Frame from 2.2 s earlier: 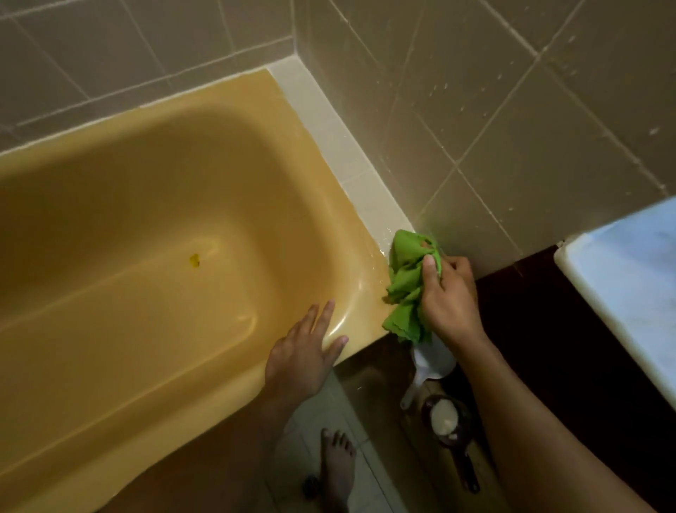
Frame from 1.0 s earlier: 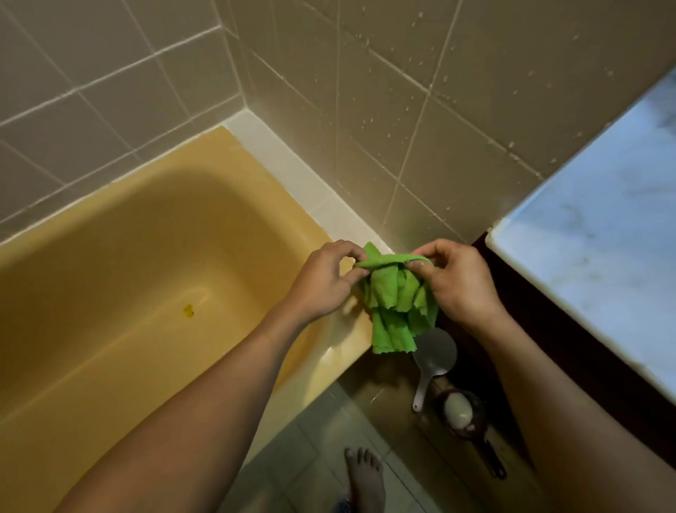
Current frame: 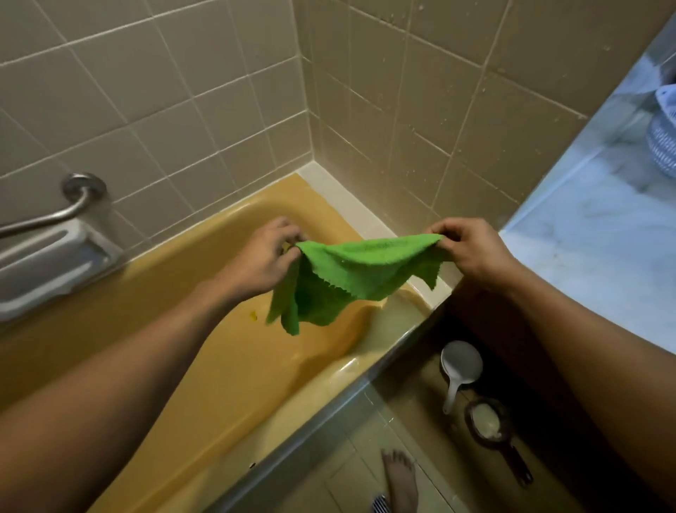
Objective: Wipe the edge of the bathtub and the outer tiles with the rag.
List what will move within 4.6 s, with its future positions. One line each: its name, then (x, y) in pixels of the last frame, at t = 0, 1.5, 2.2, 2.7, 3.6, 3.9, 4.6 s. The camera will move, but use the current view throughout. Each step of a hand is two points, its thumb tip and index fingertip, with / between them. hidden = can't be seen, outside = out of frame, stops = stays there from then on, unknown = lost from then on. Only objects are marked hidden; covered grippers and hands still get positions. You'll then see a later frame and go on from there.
green rag: (354, 273) (356, 284) (370, 306) (380, 294) (397, 248) (405, 236) (418, 195)
left hand: (298, 247)/(307, 246) (275, 247)/(287, 247) (356, 274)/(365, 270) (381, 273)/(381, 259) (358, 216)/(349, 201) (364, 212)/(357, 200) (364, 171)/(365, 164)
right hand: (433, 244)/(424, 242) (440, 238)/(439, 246) (370, 287)/(373, 262) (400, 266)/(391, 241) (458, 210)/(439, 205) (462, 198)/(455, 190) (491, 161)/(484, 155)

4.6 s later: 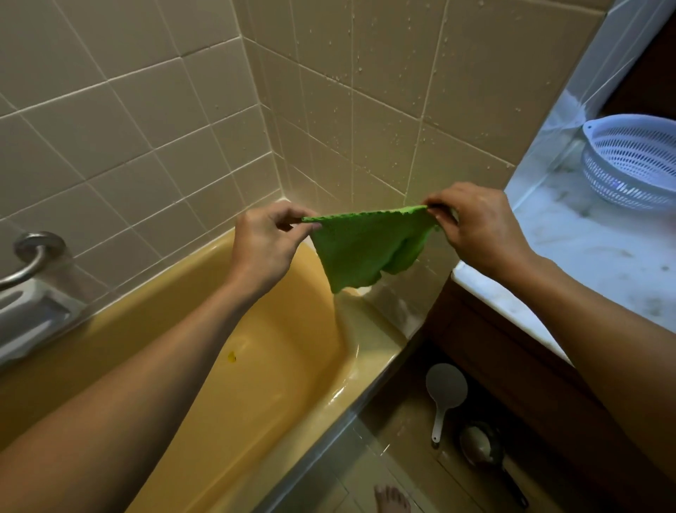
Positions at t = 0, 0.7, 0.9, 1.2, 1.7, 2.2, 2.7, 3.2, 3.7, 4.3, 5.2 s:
green rag: (370, 243) (373, 351) (367, 345) (369, 347) (366, 329) (367, 316) (369, 318) (375, 319) (365, 295) (363, 299) (329, 262)
left hand: (316, 224)/(316, 217) (330, 342)/(331, 339) (330, 322)/(329, 322) (334, 321)/(331, 321) (340, 302)/(340, 300) (346, 290)/(348, 283) (366, 303)/(361, 292) (360, 302)/(362, 295) (331, 277)/(337, 274) (341, 283)/(344, 280) (301, 247)/(302, 244)
right hand: (434, 208)/(428, 202) (413, 331)/(407, 326) (398, 314)/(396, 307) (383, 310)/(378, 296) (385, 297)/(387, 294) (367, 320)/(365, 310) (386, 308)/(389, 297) (376, 325)/(389, 306) (345, 298)/(358, 280) (355, 302)/(370, 298) (310, 266)/(321, 248)

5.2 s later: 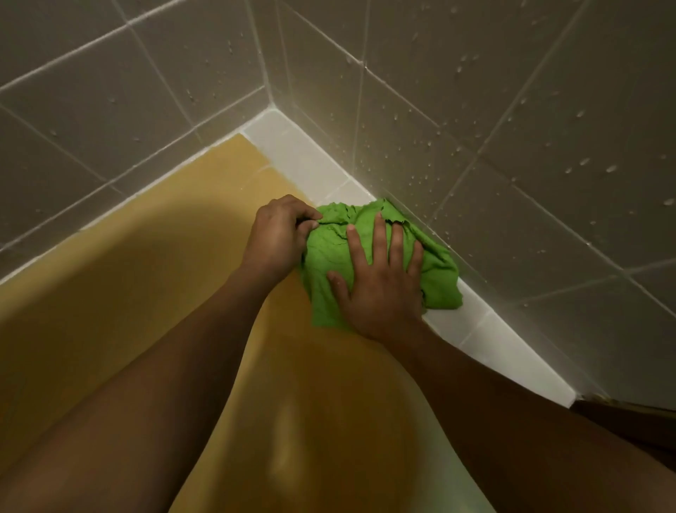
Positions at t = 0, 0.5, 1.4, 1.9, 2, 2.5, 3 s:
green rag: (372, 257) (315, 203) (257, 180) (249, 157) (241, 153) (269, 189) (257, 160)
left hand: (313, 221)/(317, 216) (251, 181)/(254, 174) (134, 238)/(159, 192) (104, 253)/(135, 202) (87, 257)/(118, 223) (85, 282)/(115, 259) (39, 318)/(71, 286)
right hand: (334, 268)/(356, 226) (279, 215)/(304, 172) (239, 208)/(240, 176) (212, 161)/(246, 123) (201, 156)/(241, 122) (259, 196)/(280, 190) (210, 156)/(253, 122)

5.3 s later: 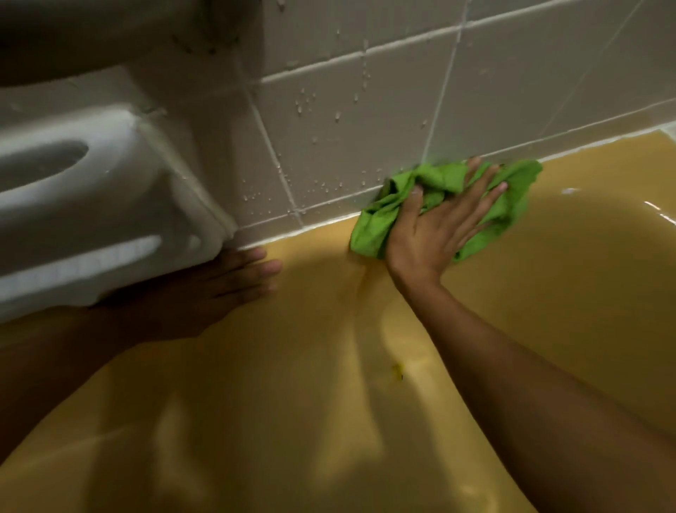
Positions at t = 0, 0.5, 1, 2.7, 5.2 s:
green rag: hidden (507, 194) (425, 213) (307, 255) (54, 332)

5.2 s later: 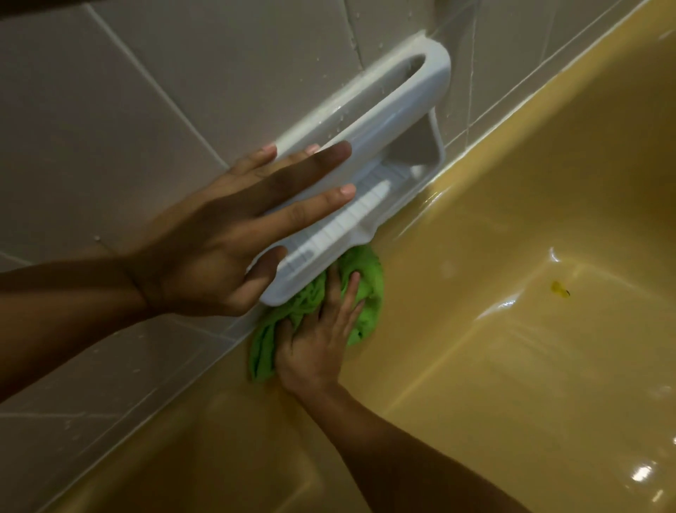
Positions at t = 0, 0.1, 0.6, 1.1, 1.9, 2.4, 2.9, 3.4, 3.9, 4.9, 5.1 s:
green rag: (320, 305) (310, 315) (330, 299) (318, 319) (388, 193) (349, 214) (360, 215) (372, 209) (356, 223) (350, 234) (329, 252)
left hand: (286, 253)/(346, 186) (272, 242)/(337, 179) (266, 246)/(332, 194) (273, 248)/(330, 195) (250, 278)/(264, 170) (218, 263)/(259, 180) (239, 259)/(291, 189) (287, 250)/(313, 172) (292, 250)/(312, 172) (285, 250)/(297, 168) (283, 250)/(294, 166)
right hand: (289, 312)/(322, 274) (272, 333)/(305, 284) (307, 308)/(340, 251) (276, 324)/(318, 278) (327, 202)/(350, 178) (315, 244)/(326, 215) (304, 244)/(327, 229) (330, 229)/(341, 210) (302, 250)/(317, 235) (292, 250)/(313, 261) (283, 269)/(301, 270)

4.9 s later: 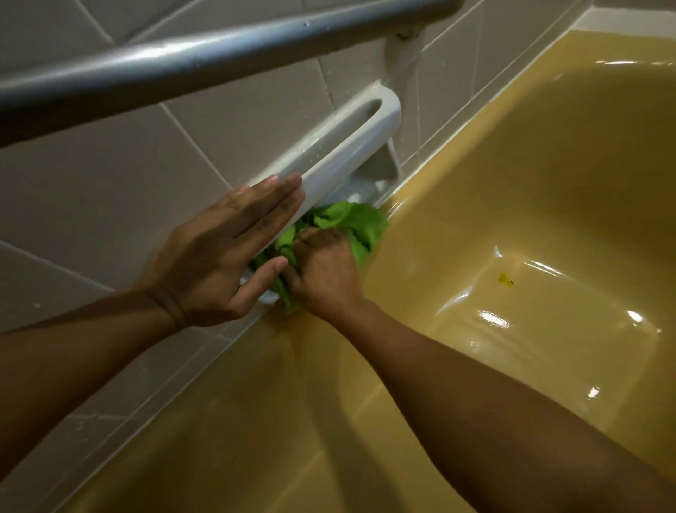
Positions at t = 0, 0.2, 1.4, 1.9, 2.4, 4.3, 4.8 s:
green rag: (330, 239) (313, 255) (314, 171) (342, 136) (269, 219) (307, 199) (239, 237)
left hand: (283, 252)/(290, 188) (282, 252)/(288, 186) (208, 283)/(206, 235) (205, 267)/(212, 231) (158, 251)/(156, 219) unknown
right hand: (282, 255)/(299, 264) (276, 271)/(290, 272) (274, 204)/(295, 197) (334, 140)/(344, 137) (225, 273)/(237, 230) (291, 179)/(302, 178) (205, 281)/(191, 235)

